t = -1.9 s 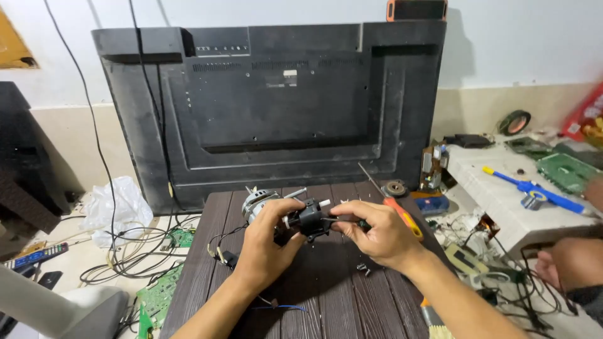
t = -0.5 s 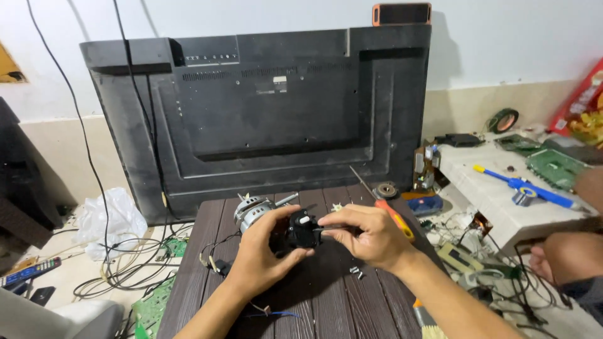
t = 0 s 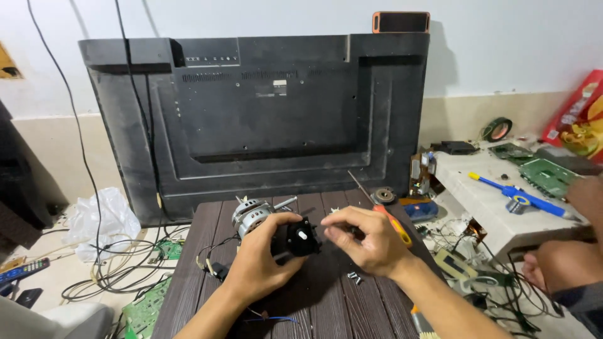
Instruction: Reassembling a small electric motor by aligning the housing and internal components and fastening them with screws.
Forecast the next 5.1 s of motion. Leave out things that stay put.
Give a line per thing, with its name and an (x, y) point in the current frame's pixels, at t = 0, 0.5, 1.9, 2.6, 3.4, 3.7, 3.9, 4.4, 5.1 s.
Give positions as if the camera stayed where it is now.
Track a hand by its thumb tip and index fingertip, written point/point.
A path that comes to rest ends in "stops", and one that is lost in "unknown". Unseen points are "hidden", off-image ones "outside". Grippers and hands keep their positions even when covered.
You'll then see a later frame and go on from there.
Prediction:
black plastic gearbox housing: (297, 238) (300, 241) (274, 214) (277, 218) (257, 211) (249, 210) (251, 210) (233, 210) (273, 220)
small green-handled screwdriver: (347, 227) (342, 213) (340, 228) (338, 229) (346, 233) stops
left hand: (303, 258)/(297, 220) (307, 263)/(298, 219) (283, 232)/(263, 195) (289, 234)/(270, 196) (271, 223)/(243, 191) (264, 220)/(232, 188) (266, 219)/(235, 188) (247, 214)/(211, 189) (285, 235)/(265, 195)
right hand: (329, 234)/(324, 226) (343, 219)/(332, 207) (351, 234)/(336, 222) (348, 233)/(335, 227) (354, 238)/(341, 239) (355, 240)/(344, 243) (355, 238)/(343, 240) (350, 241)/(339, 228) (348, 239)/(342, 227)

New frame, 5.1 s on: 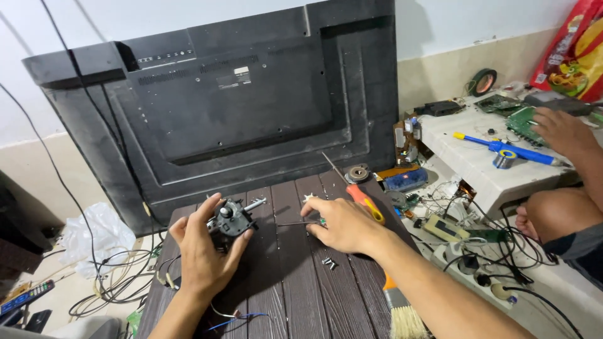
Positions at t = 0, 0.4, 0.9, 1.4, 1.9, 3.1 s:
black plastic gearbox housing: (231, 220) (234, 221) (237, 220) (235, 220) (232, 224) (256, 223)
small green-handled screwdriver: (310, 222) (305, 226) (295, 228) (295, 224) (315, 191) outside
left hand: (247, 234)/(216, 197) (251, 234)/(222, 200) (255, 233)/(224, 199) (256, 229)/(221, 196) (252, 230)/(217, 199) (267, 234)/(247, 202)
right hand: (313, 227)/(307, 216) (303, 234)/(315, 231) (298, 229)/(302, 224) (296, 230)/(300, 220) (311, 190)/(325, 212) outside/(440, 313)

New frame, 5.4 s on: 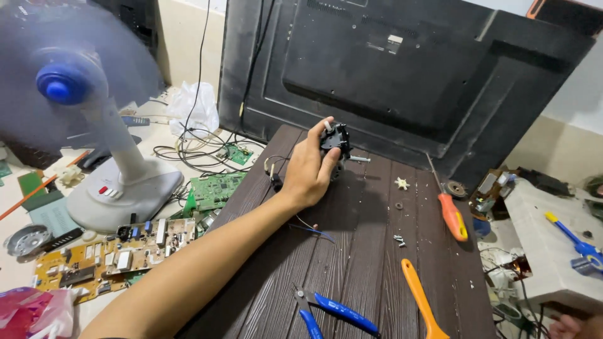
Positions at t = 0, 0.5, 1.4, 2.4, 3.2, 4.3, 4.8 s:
black plastic gearbox housing: (335, 141) (321, 130) (383, 208) (373, 208) (377, 208) (383, 203) (383, 202)
small green-handled screwdriver: hidden hidden (486, 226) (487, 197) (490, 200) (490, 192) (482, 188)
left hand: (335, 151)/(328, 119) (320, 139)/(315, 107) (379, 223)/(392, 191) (375, 228)/(385, 196) (375, 229)/(389, 196) (380, 220)/(390, 182) (372, 219)/(394, 183)
right hand: (599, 300)/(589, 297) (570, 319)/(561, 314) (499, 181)/(488, 180) (465, 194)/(463, 194) (467, 200)/(463, 195) (465, 195)/(463, 196) (459, 193)/(464, 199)

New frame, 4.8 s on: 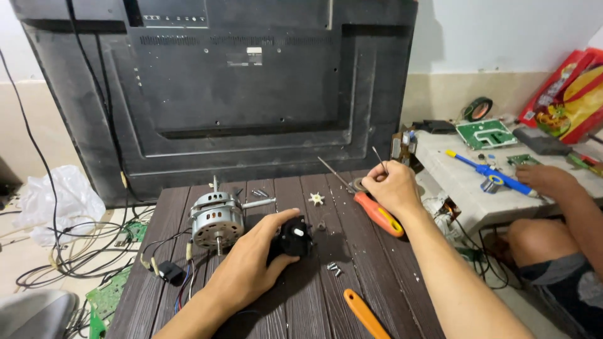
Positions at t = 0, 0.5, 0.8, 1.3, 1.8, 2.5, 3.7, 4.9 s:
black plastic gearbox housing: (293, 238) (292, 239) (293, 243) (292, 239) (290, 234) (290, 232) (289, 230) (286, 227)
small green-handled screwdriver: (384, 169) (383, 169) (378, 173) (387, 161) (336, 219) (329, 228) (324, 243) (329, 225)
left hand: (289, 262)/(295, 213) (290, 263)/(294, 216) (291, 264)/(296, 216) (292, 256)/(289, 212) (291, 256)/(285, 207) (290, 256)/(287, 205) (289, 253)/(286, 206) (287, 249)/(280, 202)
right hand: (368, 181)/(374, 185) (369, 182)/(372, 187) (364, 181)/(370, 187) (362, 169)/(363, 173) (312, 244)/(315, 241) (308, 246)/(309, 243) (307, 246)/(304, 242) (338, 230)/(323, 218)

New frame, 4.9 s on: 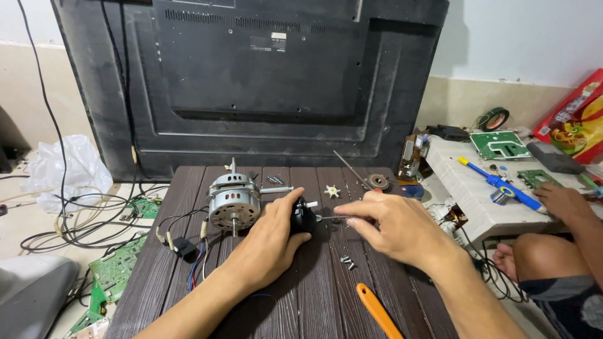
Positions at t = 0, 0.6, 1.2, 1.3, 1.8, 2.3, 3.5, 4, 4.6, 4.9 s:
right hand: (356, 223)/(341, 211) (355, 218)/(354, 213) (352, 221)/(351, 216) (352, 222)/(350, 218) (349, 224)/(349, 220) (354, 225)/(350, 223) (358, 203)/(365, 215) (358, 207)/(366, 208) (360, 212)/(366, 214) (359, 217)/(370, 222)

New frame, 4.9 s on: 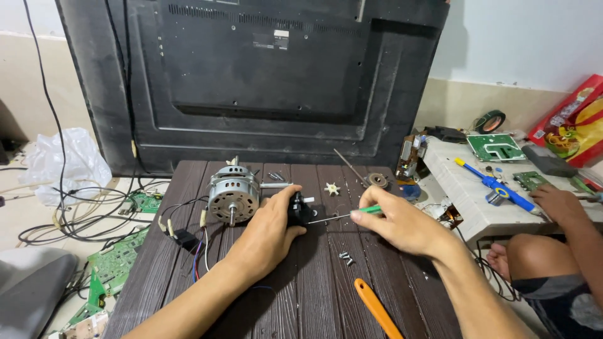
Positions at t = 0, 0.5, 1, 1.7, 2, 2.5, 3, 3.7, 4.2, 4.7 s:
black plastic gearbox housing: (300, 210) (300, 210) (300, 211) (302, 212) (301, 213) (303, 217) (305, 218) (303, 225) (309, 226) (311, 227)
small green-handled screwdriver: (351, 215) (351, 213) (351, 221) (349, 220) (349, 225) (339, 230) (336, 231) (355, 206) (348, 223) (345, 226)
left hand: (302, 229)/(299, 185) (301, 231)/(300, 185) (300, 230)/(299, 186) (301, 231)/(301, 187) (297, 234)/(300, 190) (297, 239)/(305, 195) (299, 240)/(306, 195) (304, 247)/(309, 203) (314, 251)/(317, 202) (316, 253)/(321, 201)
right hand: (359, 215)/(369, 220) (359, 217)/(366, 220) (357, 222)/(362, 225) (351, 221)/(354, 223) (351, 221)/(354, 234) (340, 230)/(356, 240) (339, 232)/(353, 238) (346, 209)/(351, 217) (335, 225)/(334, 211) (332, 223)/(335, 217)

